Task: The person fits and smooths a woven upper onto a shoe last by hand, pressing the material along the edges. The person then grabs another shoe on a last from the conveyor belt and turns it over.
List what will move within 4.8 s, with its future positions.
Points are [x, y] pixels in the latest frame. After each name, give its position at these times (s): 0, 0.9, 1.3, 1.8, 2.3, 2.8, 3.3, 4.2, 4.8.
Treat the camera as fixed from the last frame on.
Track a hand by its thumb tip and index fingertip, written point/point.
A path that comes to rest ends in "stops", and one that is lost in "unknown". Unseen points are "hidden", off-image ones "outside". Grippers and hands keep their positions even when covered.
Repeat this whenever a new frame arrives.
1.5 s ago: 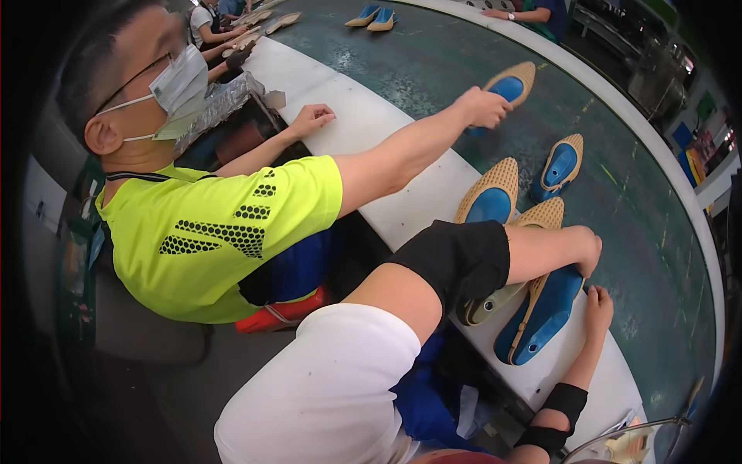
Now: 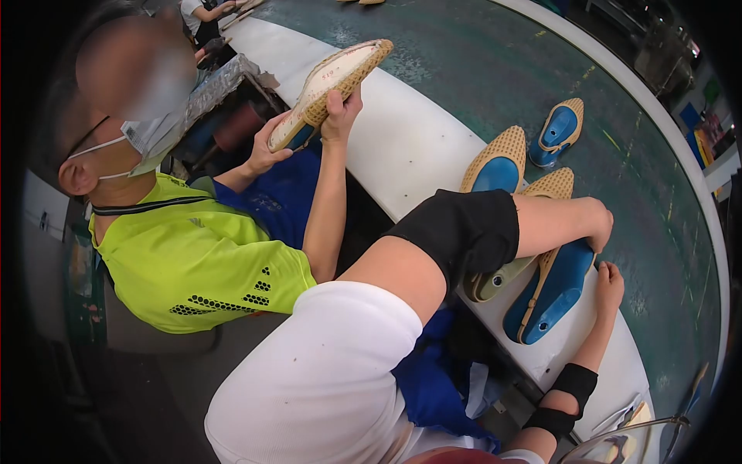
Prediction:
tan woven shoe on blue last: [493, 180] [493, 180] [493, 180] [493, 180] [493, 180] [481, 201] [477, 193] [498, 207] [509, 232]
left hand: [594, 252]/[600, 221] [600, 249]/[606, 217] [605, 245]/[607, 225] [615, 247]/[615, 215] [427, 159]/[465, 181] [476, 131]/[493, 152] [479, 133]/[494, 154] [526, 167]/[524, 146] [531, 188]/[534, 163]
right hand: [607, 263]/[606, 264] [612, 260]/[611, 259] [614, 258]/[613, 258] [604, 261]/[606, 264] [598, 264]/[599, 267] [596, 264]/[598, 268] [597, 264]/[597, 267] [596, 268]/[597, 273] [597, 272]/[597, 275]

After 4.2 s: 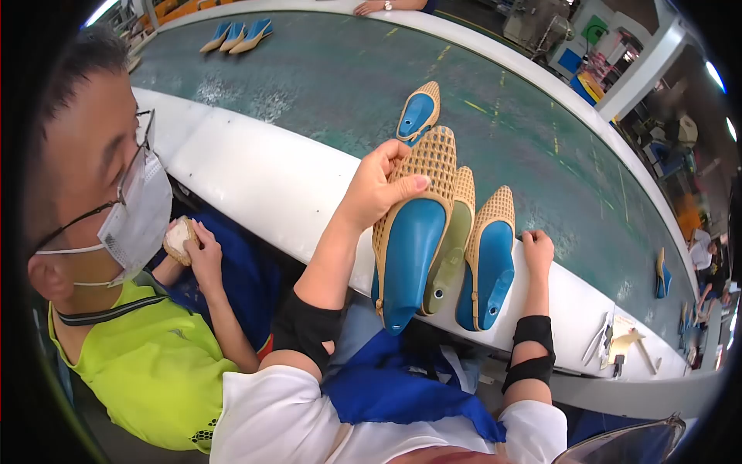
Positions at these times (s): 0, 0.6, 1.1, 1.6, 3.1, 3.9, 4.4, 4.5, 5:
tan woven shoe on blue last: [414, 226] [423, 237] [422, 232] [419, 230] [400, 226] [399, 237] stops
left hand: [428, 179]/[420, 161] [438, 197]/[434, 173] [432, 188]/[430, 167] [434, 178]/[430, 166] [413, 171]/[402, 177] [429, 179]/[413, 161] [430, 167]/[422, 163] [428, 163]/[426, 166] [426, 159]/[423, 168]

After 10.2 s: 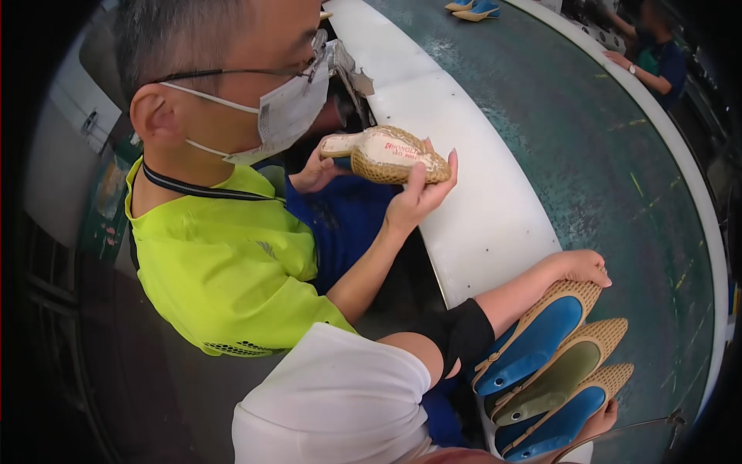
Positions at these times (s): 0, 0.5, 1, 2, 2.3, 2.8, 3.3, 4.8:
right hand: [607, 396]/[604, 395] [607, 402]/[609, 397] [609, 388]/[606, 387] [606, 394]/[602, 396] [607, 395]/[601, 398] [624, 402]/[631, 391] [618, 401]/[618, 390] [621, 400]/[614, 387]

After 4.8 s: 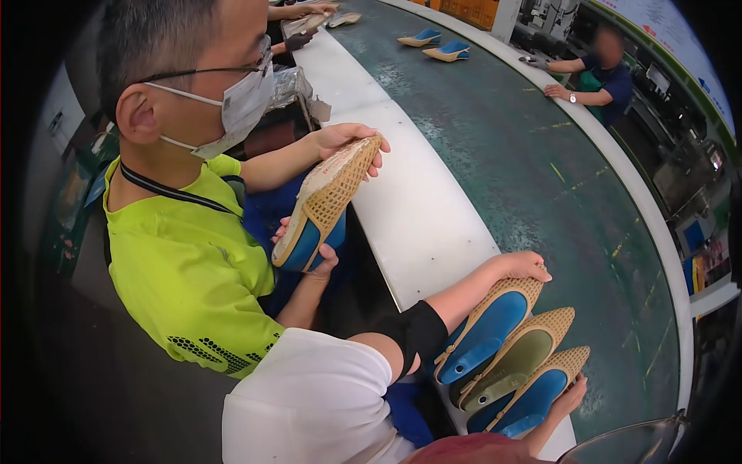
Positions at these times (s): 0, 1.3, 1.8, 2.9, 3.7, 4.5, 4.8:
left hand: [549, 280]/[541, 279] [549, 278]/[541, 279] [551, 279]/[542, 280] [550, 282]/[543, 280] [550, 280]/[541, 277] [619, 356]/[627, 333] [581, 371]/[596, 353]

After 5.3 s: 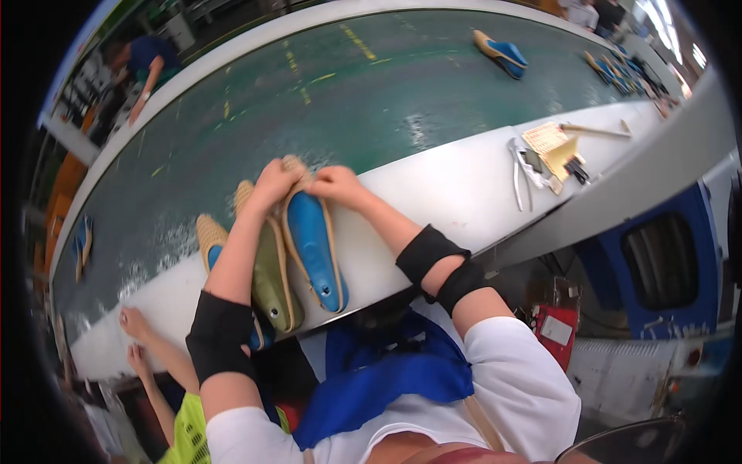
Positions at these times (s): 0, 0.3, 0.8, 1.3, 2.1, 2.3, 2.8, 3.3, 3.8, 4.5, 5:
tan woven shoe on blue last: [311, 234] [303, 225] [303, 226] [304, 226] [308, 224] [309, 223] [311, 223] [311, 221] [324, 234] [332, 233] [332, 233]
left hand: [301, 170]/[288, 171] [297, 141]/[297, 141] [287, 140]/[295, 143] [288, 144]/[297, 139] [291, 142]/[301, 141] [290, 141]/[300, 140] [293, 141]/[302, 140] [301, 137]/[295, 139] [308, 178]/[294, 146] [315, 168]/[309, 142] [320, 184]/[311, 155]
right hand: [308, 188]/[319, 189] [319, 189]/[322, 175] [326, 205]/[327, 181] [327, 209]/[331, 183] [331, 207]/[333, 181] [331, 204]/[332, 180] [335, 199]/[337, 181] [330, 178]/[328, 170] [313, 188]/[312, 173] [324, 183]/[327, 170] [327, 184]/[333, 179]

